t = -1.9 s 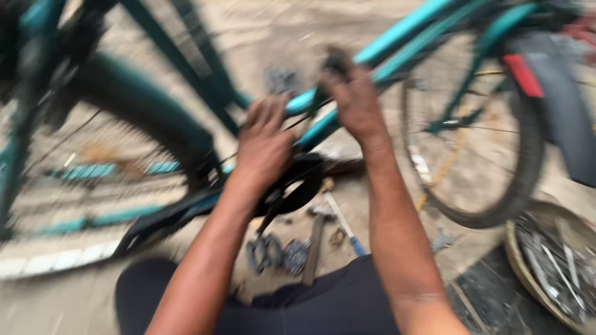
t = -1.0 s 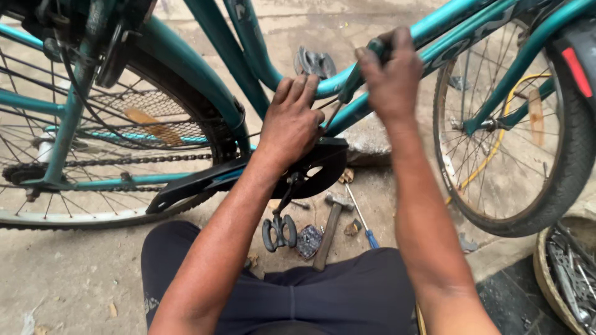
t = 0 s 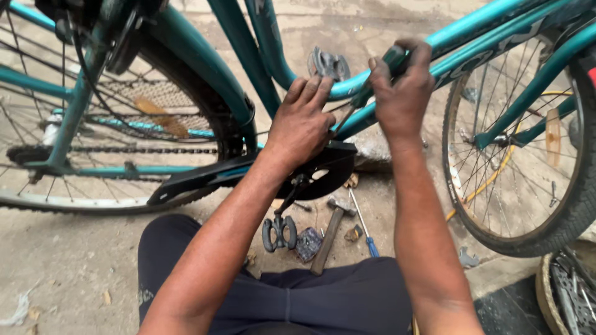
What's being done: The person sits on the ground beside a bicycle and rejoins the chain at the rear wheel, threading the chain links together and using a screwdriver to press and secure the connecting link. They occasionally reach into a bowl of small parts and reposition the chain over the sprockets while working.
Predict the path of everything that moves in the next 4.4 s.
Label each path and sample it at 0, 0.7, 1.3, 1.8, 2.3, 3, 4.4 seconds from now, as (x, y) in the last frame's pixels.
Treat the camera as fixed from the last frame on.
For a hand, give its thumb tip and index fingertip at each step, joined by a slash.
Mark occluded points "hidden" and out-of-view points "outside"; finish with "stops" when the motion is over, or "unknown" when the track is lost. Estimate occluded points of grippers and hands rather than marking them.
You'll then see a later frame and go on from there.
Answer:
green-handled screwdriver: (366, 91) (356, 96) (356, 99) (357, 95) hidden hidden (349, 109)
left hand: (329, 132)/(324, 126) (324, 136)/(318, 127) (321, 137)/(315, 129) (321, 138)/(317, 131) (319, 136)/(317, 123) (322, 134)/(326, 107) (326, 137)/(321, 135)
right hand: (372, 58)/(395, 39) (368, 64)/(386, 46) (365, 62)/(388, 50) (361, 62)/(378, 43) (335, 40)/(333, 42) (336, 57)/(342, 40) (385, 46)/(377, 48)

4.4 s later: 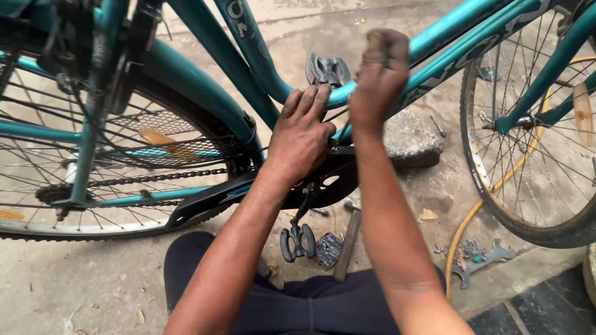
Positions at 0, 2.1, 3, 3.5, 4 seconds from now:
black chain guard with blue stripe: (293, 186) (293, 186) (282, 177) (278, 181) (273, 174)
left hand: (328, 137)/(323, 136) (335, 131)/(337, 120) (286, 193)/(283, 186) (162, 196)/(172, 200) (150, 177)/(163, 186)
right hand: (377, 36)/(370, 39) (349, 62)/(347, 61) (345, 142)/(357, 125) (341, 142)/(358, 126) (339, 150)/(359, 135)

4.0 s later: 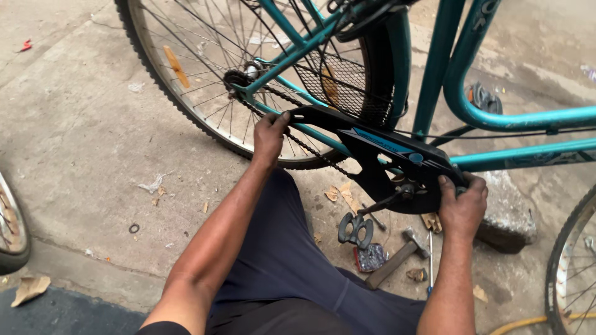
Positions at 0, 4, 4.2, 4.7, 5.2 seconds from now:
green-handled screwdriver: hidden (491, 269) (494, 248) hidden hidden
black chain guard with blue stripe: (386, 160) (401, 155) stops
black pedal with crank arm: (355, 230) (503, 222) (515, 192) (383, 158) (346, 199)
right hand: (442, 178)/(467, 176) (511, 222)/(492, 215) (524, 204)/(509, 194) (391, 171)/(396, 160) (338, 210)/(353, 208)

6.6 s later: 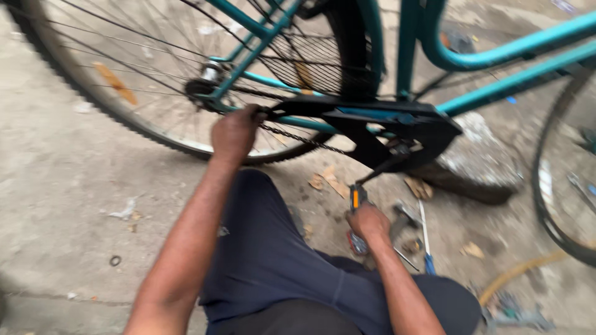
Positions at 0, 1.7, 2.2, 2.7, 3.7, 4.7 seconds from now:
black chain guard with blue stripe: (380, 128) (344, 120) hidden hidden hidden (377, 117)
black pedal with crank arm: (358, 199) (457, 184) stops
left hand: (264, 114)/(258, 111) (236, 121)/(231, 110) unknown
right hand: (350, 211)/(364, 208) (316, 246)/(316, 233) (348, 269)/(360, 261) outside outside outside

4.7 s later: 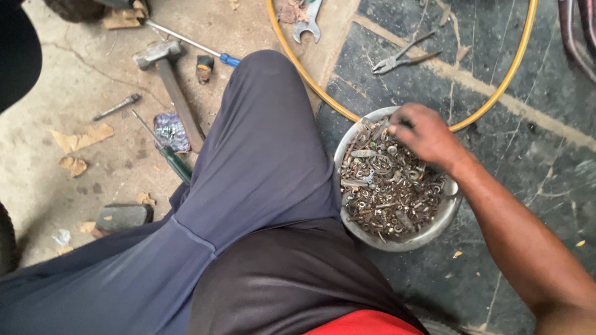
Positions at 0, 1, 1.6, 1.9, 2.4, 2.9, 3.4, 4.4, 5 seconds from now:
black chain guard with blue stripe: (14, 51) (14, 51) (14, 51) (14, 51) (14, 51) (14, 51) (14, 51) outside outside
small metal bolt: hidden (97, 221) outside outside outside outside outside hidden hidden
left hand: (50, 236)/(30, 232) (99, 238)/(94, 230) outside outside outside outside outside outside outside
right hand: (390, 131)/(391, 123) (113, 209)/(108, 208) outside outside outside outside outside outside outside

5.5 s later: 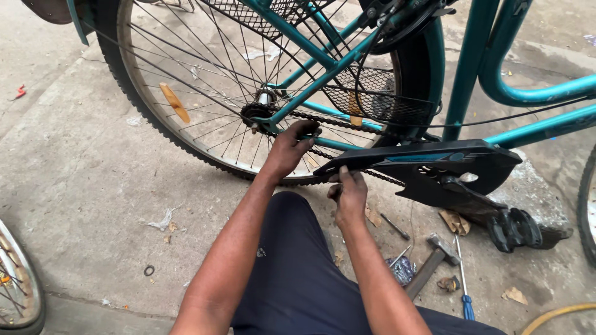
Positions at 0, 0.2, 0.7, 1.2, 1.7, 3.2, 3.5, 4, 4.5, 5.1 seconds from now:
green-handled screwdriver: (396, 261) (396, 261) (396, 261) (396, 261) (396, 261) (391, 282) (407, 275) (344, 202) (311, 175) (311, 171)
left hand: (316, 139)/(317, 123) (319, 138)/(320, 126) (306, 133)/(313, 118) (304, 136)/(313, 121) (304, 137)/(315, 118) (304, 134)/(296, 132) (315, 132)/(305, 122) (323, 151)/(314, 127) (320, 147)/(314, 128) (313, 145)/(314, 126)
right hand: (342, 162)/(338, 163) (323, 175)/(325, 179) (312, 133)/(320, 134) (311, 136)/(323, 135) (313, 131)/(317, 131) (374, 268)/(376, 271) (388, 246)/(392, 256) (353, 225)/(348, 213) (321, 197)/(326, 185) (318, 199)/(328, 173)

